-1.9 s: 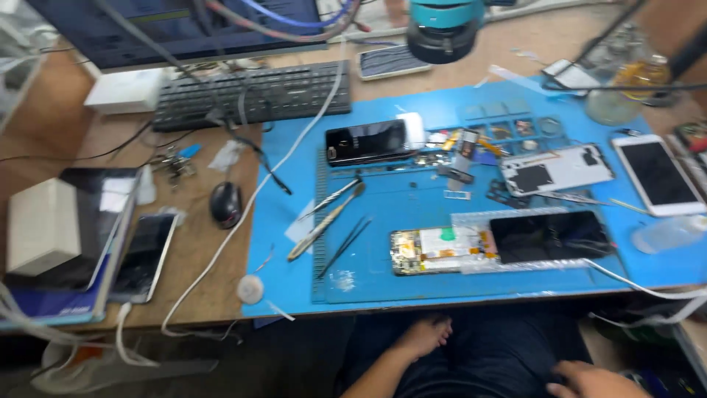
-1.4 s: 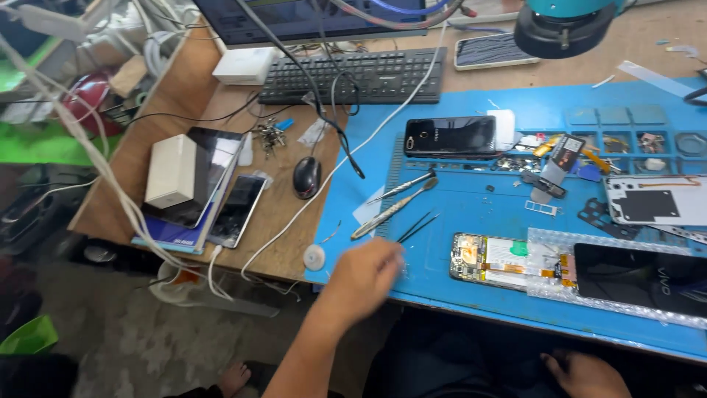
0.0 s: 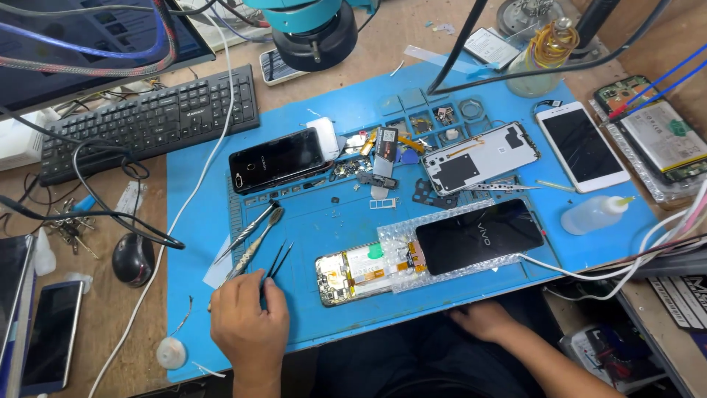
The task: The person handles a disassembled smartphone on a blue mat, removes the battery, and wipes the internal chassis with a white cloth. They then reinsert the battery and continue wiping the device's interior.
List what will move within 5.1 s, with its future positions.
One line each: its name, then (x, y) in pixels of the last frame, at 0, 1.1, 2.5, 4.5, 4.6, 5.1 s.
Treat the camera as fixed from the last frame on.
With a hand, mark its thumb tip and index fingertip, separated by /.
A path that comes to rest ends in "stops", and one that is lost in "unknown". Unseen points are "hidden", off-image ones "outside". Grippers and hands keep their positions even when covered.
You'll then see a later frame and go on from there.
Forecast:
black tweezers: (274, 269) (281, 260) (391, 370) (417, 358) (423, 356) (435, 359)
left hand: (264, 280)/(263, 272) (266, 275)/(267, 277) (384, 380)/(383, 381) (413, 367)/(411, 359) (413, 367)/(416, 355) (420, 371)/(424, 362)
right hand: (451, 314)/(451, 303) (456, 309)/(457, 303) (440, 373)/(446, 383) outside outside (464, 370)/(452, 342)

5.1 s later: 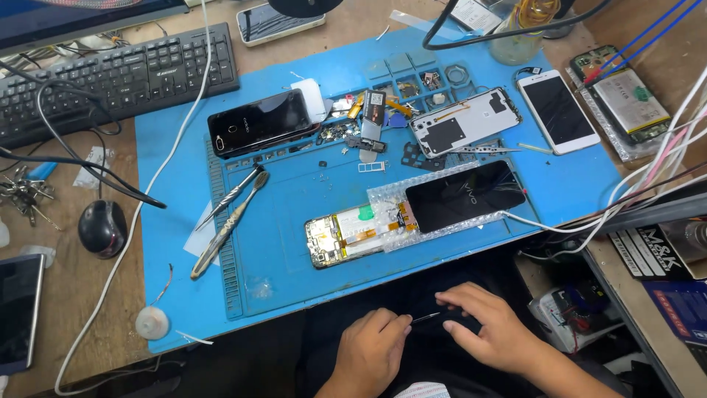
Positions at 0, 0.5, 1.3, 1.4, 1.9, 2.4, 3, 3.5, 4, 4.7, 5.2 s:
black tweezers: (418, 321) (421, 323) (416, 330) (417, 330) (410, 323) (476, 247) (550, 161) (562, 153) (547, 164) stops
left hand: (406, 327)/(410, 319) (407, 327)/(405, 329) (400, 334)/(404, 330) (401, 333)/(405, 329) (402, 330)/(407, 319) (388, 322)/(393, 288) (275, 249)/(271, 239) (279, 250)/(275, 240) (326, 268)/(305, 221) (328, 269)/(305, 226) (327, 268)/(306, 228)
right hand: (447, 324)/(435, 299) (440, 319)/(437, 320) (444, 332)/(425, 327) (436, 333)/(421, 329) (431, 339)/(417, 320) (500, 288)/(492, 266) (561, 180)/(562, 167) (568, 170)/(576, 151) (437, 244)/(449, 207) (506, 225)/(532, 190) (465, 265)/(463, 258)

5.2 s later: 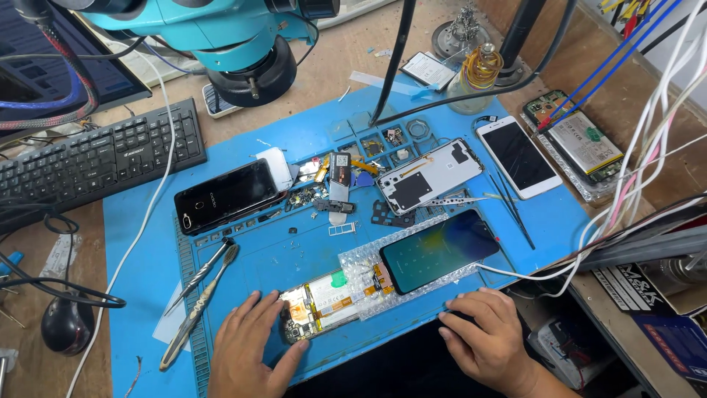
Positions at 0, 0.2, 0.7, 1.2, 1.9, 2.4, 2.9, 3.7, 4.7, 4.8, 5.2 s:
left hand: (305, 340)/(281, 297) (305, 342)/(284, 309) (364, 337)/(349, 297) (417, 296)/(405, 270) (418, 293)/(394, 278) (415, 294)/(391, 276) (417, 295)/(392, 259) (412, 299)/(402, 260) (413, 298)/(406, 266) stops
right hand: (443, 327)/(441, 318) (444, 323)/(442, 319) (445, 320)/(442, 319) (451, 321)/(447, 321) (454, 321)/(449, 323) (454, 324)/(447, 325) (453, 324)/(447, 326) (454, 327)/(449, 325) (426, 301)/(442, 259) (426, 305)/(444, 262) (430, 317)/(447, 274)

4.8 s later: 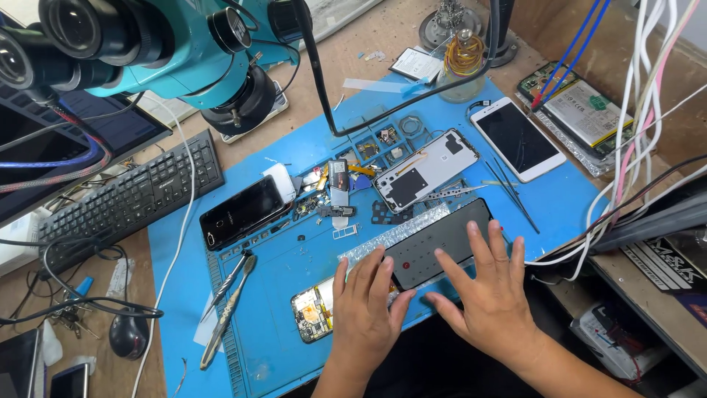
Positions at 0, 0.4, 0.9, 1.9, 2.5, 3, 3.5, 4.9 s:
left hand: (413, 290)/(391, 260) (413, 291)/(392, 261) (413, 291)/(391, 260) (403, 289)/(383, 258) (414, 292)/(384, 257) (408, 292)/(384, 259) (411, 291)/(383, 259) (399, 292)/(384, 258)
right hand: (427, 297)/(437, 254) (432, 309)/(443, 265) (424, 313)/(430, 270) (404, 296)/(403, 249) (420, 315)/(423, 275) (409, 337)/(406, 282) (420, 339)/(420, 324) (395, 331)/(397, 285)

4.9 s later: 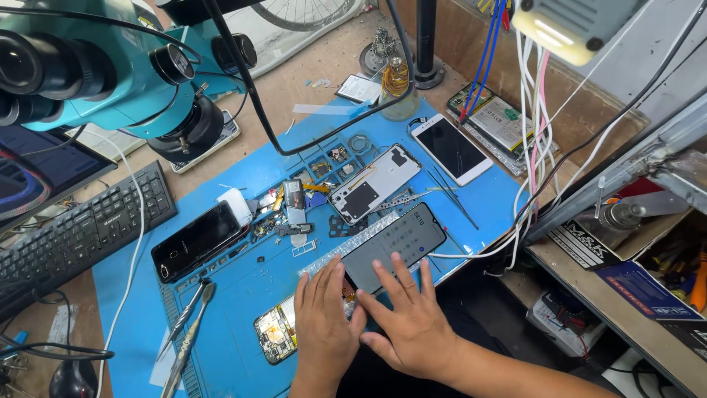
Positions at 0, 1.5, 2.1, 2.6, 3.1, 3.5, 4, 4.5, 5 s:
phone display panel: (394, 248) (395, 249) (391, 249) (397, 246) (405, 237) (398, 243) (394, 226) (335, 237) (329, 252)
left hand: (360, 300)/(342, 267) (374, 298)/(343, 268) (375, 297)/(342, 264) (373, 292)/(353, 257) (250, 341)/(248, 331) (388, 306)/(354, 239) (378, 279)/(353, 222) (333, 286)/(282, 237) (333, 288)/(281, 258)
right hand: (359, 337)/(357, 293) (390, 338)/(389, 289) (431, 275)/(446, 230) (422, 316)/(417, 298) (431, 302)/(428, 279) (422, 287)/(418, 281) (415, 288)/(414, 280) (359, 283)/(356, 275) (359, 279)/(360, 275)

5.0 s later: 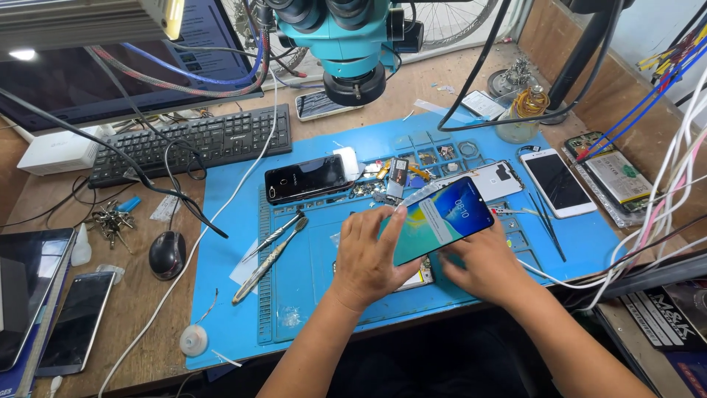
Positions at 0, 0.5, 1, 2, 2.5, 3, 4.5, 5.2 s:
black tweezers: (548, 227) (548, 227) (548, 227) (548, 227) hidden hidden (361, 339) (370, 341)
phone display panel: (439, 220) (473, 245) (457, 246) stops
left hand: (424, 254)/(408, 205) (469, 276)/(470, 215) (352, 291)/(356, 292) (348, 280)/(352, 281) (290, 291)/(288, 294) (253, 253)/(254, 254) (343, 314)/(338, 299) (352, 304)/(351, 292)
right hand: (441, 259)/(442, 257) (506, 280)/(505, 256) (482, 271)/(484, 244) (470, 279)/(470, 229) unknown

